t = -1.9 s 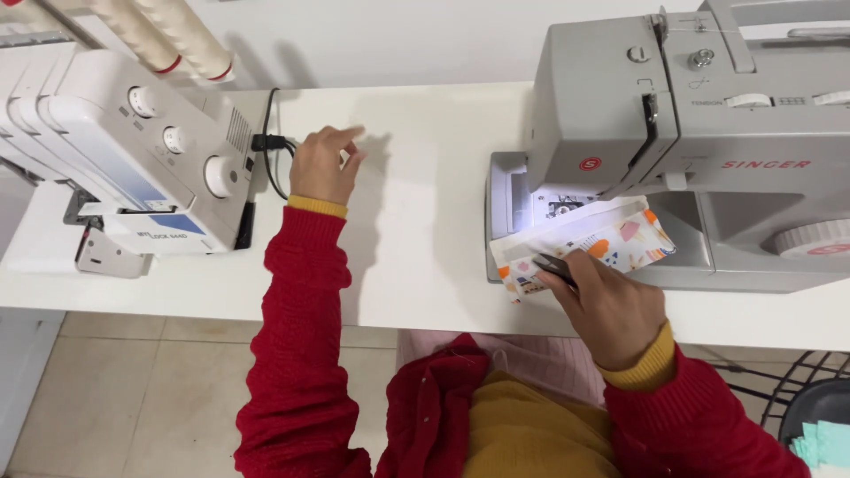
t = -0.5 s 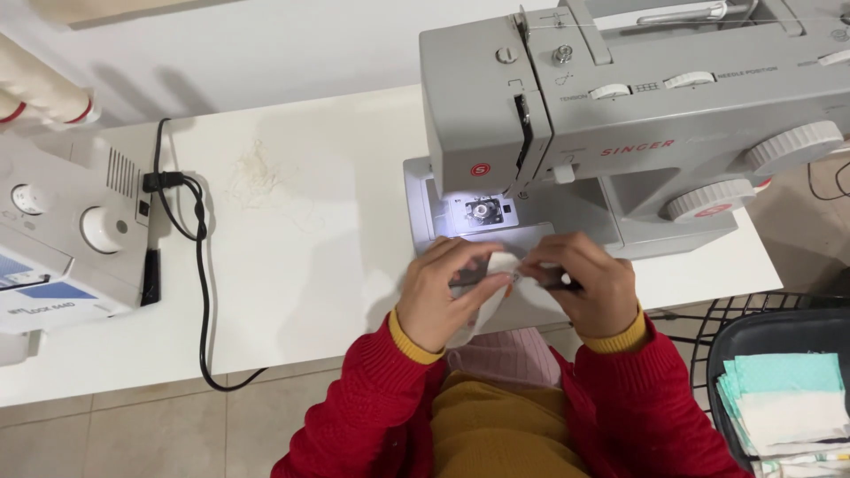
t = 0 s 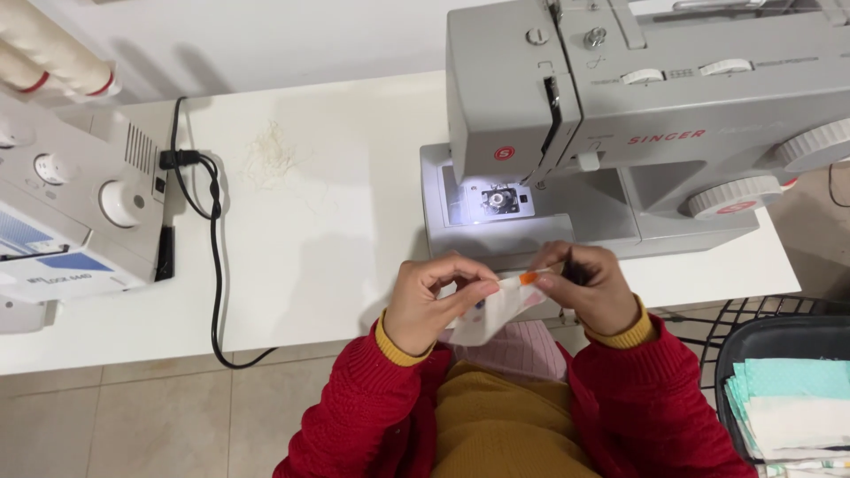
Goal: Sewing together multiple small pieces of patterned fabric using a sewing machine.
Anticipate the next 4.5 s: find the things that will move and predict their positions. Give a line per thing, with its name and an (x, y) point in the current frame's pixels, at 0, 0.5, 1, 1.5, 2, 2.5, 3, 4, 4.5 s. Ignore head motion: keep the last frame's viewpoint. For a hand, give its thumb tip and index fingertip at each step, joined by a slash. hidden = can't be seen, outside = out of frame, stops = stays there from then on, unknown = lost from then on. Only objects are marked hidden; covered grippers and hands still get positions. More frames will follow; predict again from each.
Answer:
white fabric piece with colorful print: (494, 305) (497, 348) (483, 323) (460, 339) (386, 346) (359, 349) (369, 345) (525, 365) (560, 344)
dark metal thread snips: (574, 272) (527, 278) (512, 304) (490, 297) (433, 295) (411, 292) (402, 285) (548, 326) (598, 317)
left hand: (490, 286)/(494, 280) (497, 309)/(499, 299) (481, 301)/(481, 290) (456, 303)/(454, 293) (400, 307)/(393, 300) (380, 303)/(370, 298) (377, 295)/(369, 287) (492, 331)/(491, 322) (533, 330)/(540, 326)
right hand: (536, 284)/(535, 283) (501, 285)/(491, 275) (497, 329)/(507, 299) (475, 323)/(486, 297) (422, 310)/(436, 304) (402, 303)/(420, 300) (400, 295)/(425, 296) (519, 350)/(519, 325) (562, 322)/(557, 320)

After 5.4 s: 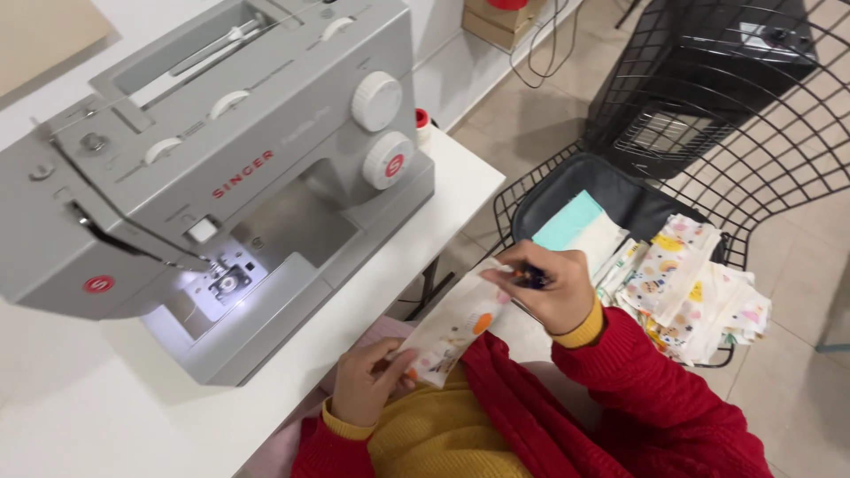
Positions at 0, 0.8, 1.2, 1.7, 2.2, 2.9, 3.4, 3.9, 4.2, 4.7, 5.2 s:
white fabric piece with colorful print: (454, 325) (645, 240) (649, 260) (683, 317) stops
dark metal thread snips: (530, 278) (717, 216) (697, 236) (568, 259) (580, 241) (497, 375) (428, 294) (393, 306) (401, 297) (407, 299) (413, 299)
mint dotted and white fabric piece: (582, 234) (582, 234) (582, 234) (582, 234) (566, 230) (433, 337) (369, 340) (332, 347) (344, 339) (344, 345) (350, 345)
left hand: (414, 355)/(413, 352) (446, 341)/(454, 338) (449, 340)/(456, 337) (452, 345)/(455, 335) (445, 344)/(449, 340) (393, 291)/(446, 281) (368, 324)/(376, 309) (322, 347)/(324, 329) (338, 343)/(337, 328) (309, 366)/(300, 357) (313, 369)/(305, 361)
right hand: (487, 280)/(498, 272) (686, 210)/(706, 225) (665, 242)/(692, 225) (556, 262)/(564, 255) (571, 244)/(575, 235) (504, 381)/(480, 371) (416, 321)/(401, 285) (363, 330)/(374, 315) (368, 315)/(370, 303) (375, 317)/(376, 310) (378, 316)/(378, 308)

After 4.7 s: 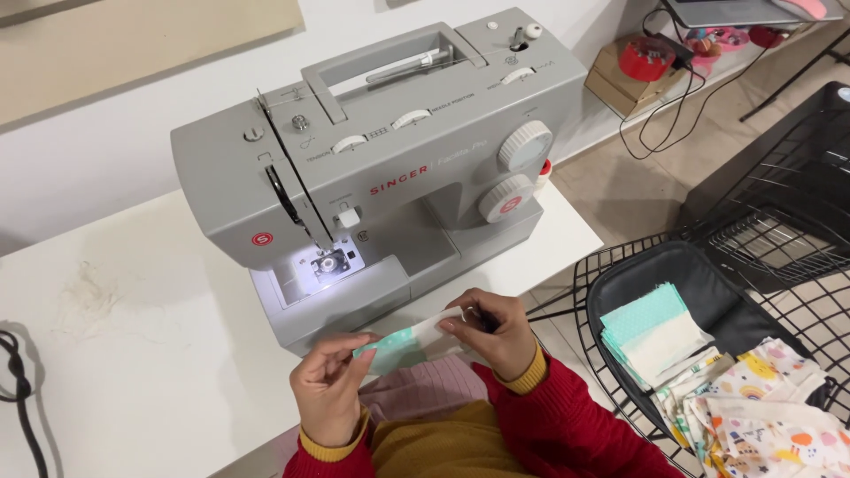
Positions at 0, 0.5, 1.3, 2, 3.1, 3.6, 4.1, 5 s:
dark metal thread snips: (481, 317) (489, 320) (489, 320) (490, 325) (477, 320) (469, 352) (455, 355) (437, 339)
mint dotted and white fabric piece: (413, 344) (419, 346) (418, 349) (409, 352) (411, 362) (400, 348) (397, 350) (356, 363)
left hand: (369, 351)/(364, 340) (372, 355)/(367, 345) (373, 359)/(369, 349) (389, 367)/(381, 332) (418, 343)/(413, 334) (420, 334)/(413, 322) (420, 335)/(415, 322) (385, 343)/(379, 337)
right hand: (445, 326)/(446, 318) (450, 326)/(451, 318) (449, 330)/(450, 319) (448, 333)/(447, 321) (447, 327)/(443, 317) (439, 322)/(449, 317) (432, 324)/(430, 316) (406, 353)/(396, 323)

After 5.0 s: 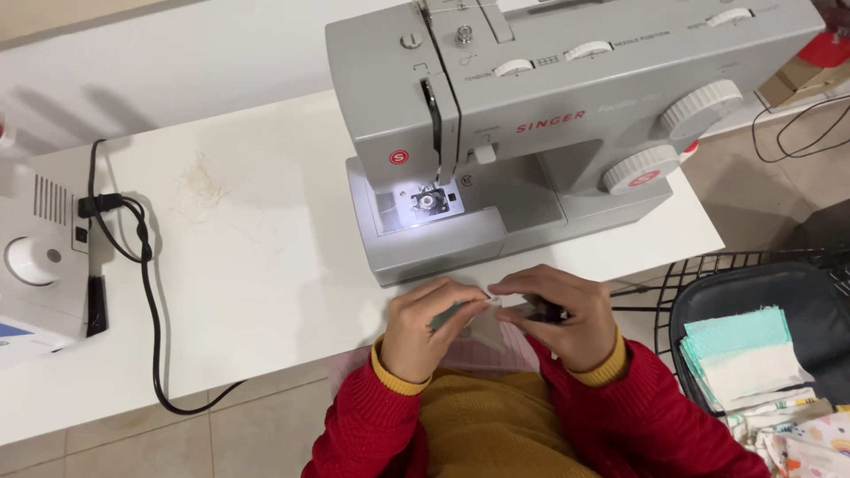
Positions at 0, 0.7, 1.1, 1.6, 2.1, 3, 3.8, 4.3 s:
dark metal thread snips: (542, 312) (464, 248) (466, 245) (462, 240) (458, 233) (529, 214) (494, 206) (514, 277)
mint dotted and white fabric piece: (462, 313) (428, 282) (422, 273) (418, 268) (418, 259) (419, 243) (418, 237) (409, 230)
left hand: (481, 302)/(478, 294) (430, 223)/(425, 215) (395, 198)/(383, 187) (321, 181)/(321, 185) (392, 237)/(405, 217) (431, 243)/(431, 209) (431, 235)/(428, 198) (415, 301)/(416, 291)
right hand: (502, 317)/(502, 284) (464, 235)/(444, 222) (475, 235)/(440, 222) (467, 225)/(434, 212) (461, 224)/(439, 210) (513, 177)/(512, 184) (489, 175)/(484, 180) (493, 278)/(487, 261)

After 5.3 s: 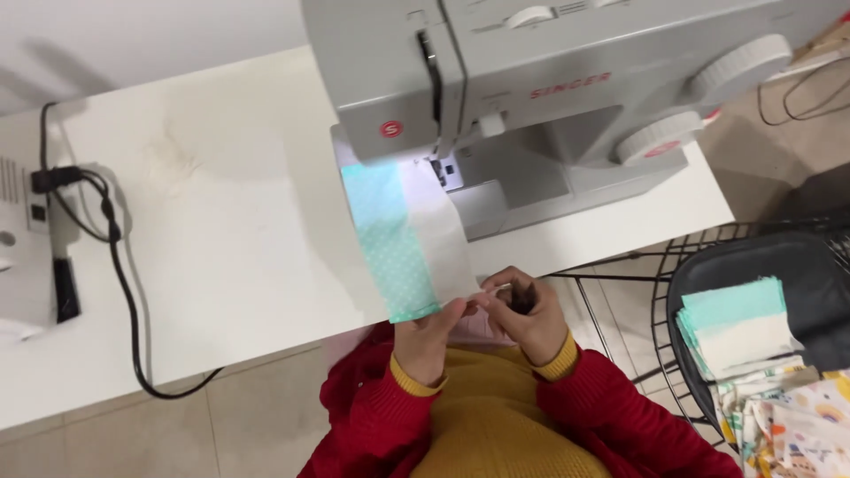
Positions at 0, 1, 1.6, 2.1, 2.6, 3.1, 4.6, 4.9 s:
dark metal thread snips: (513, 300) (492, 333) (495, 336) (495, 333) (503, 337) (492, 344) hidden hidden
left hand: (458, 301)/(452, 276) (456, 306)/(446, 288) (446, 302)/(440, 288) (444, 304)/(431, 278) (376, 283)/(357, 264) (408, 243)/(413, 213) (546, 249)/(529, 161) (519, 197)/(512, 160)
right hand: (483, 299)/(486, 297) (470, 309)/(470, 295) (468, 308)/(457, 296) (463, 304)/(451, 293) (469, 303)/(460, 297) (462, 314)/(456, 304) (483, 329)/(483, 320) (506, 344)/(506, 336)

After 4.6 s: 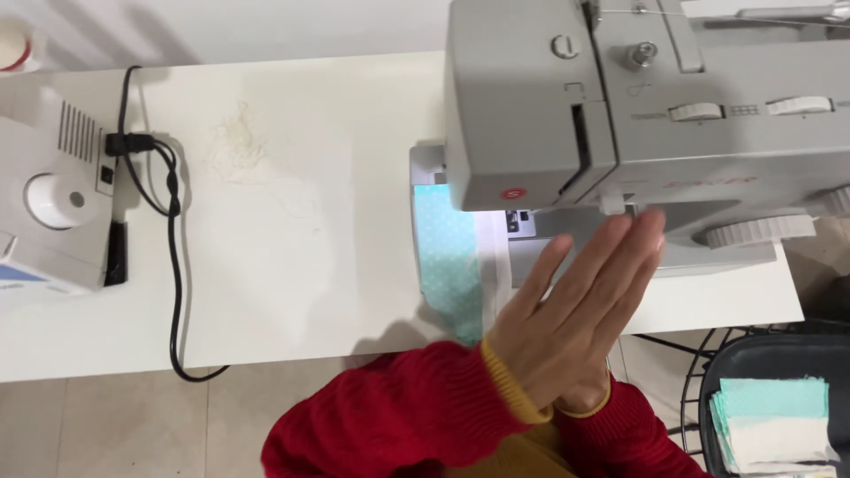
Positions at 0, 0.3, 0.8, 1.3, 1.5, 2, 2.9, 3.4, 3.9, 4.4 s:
dark metal thread snips: hidden hidden hidden hidden (544, 407) (533, 396) (533, 368) (528, 352) (523, 334) (524, 308)
mint dotted and white fabric piece: (462, 259) (467, 256) (475, 262) (469, 266) (462, 252) (464, 257) (471, 240) (467, 229) (464, 223) (460, 227)
left hand: (642, 340)/(650, 245) (615, 270)/(622, 233) (622, 262)/(608, 248) (616, 286)/(627, 243) (540, 301)/(545, 271) (481, 270)/(480, 227) (484, 251)/(477, 208) (478, 237)/(468, 204) (471, 226)/(450, 218) (460, 212)/(462, 164)
right hand: (525, 380)/(528, 371) (539, 394)/(541, 387) (552, 408)/(554, 402) (546, 411)/(548, 403) (525, 378)/(529, 367) (506, 358)/(502, 346) (508, 324)/(507, 317) (513, 309)/(505, 299) (508, 292)/(507, 286) (511, 279)/(498, 263)

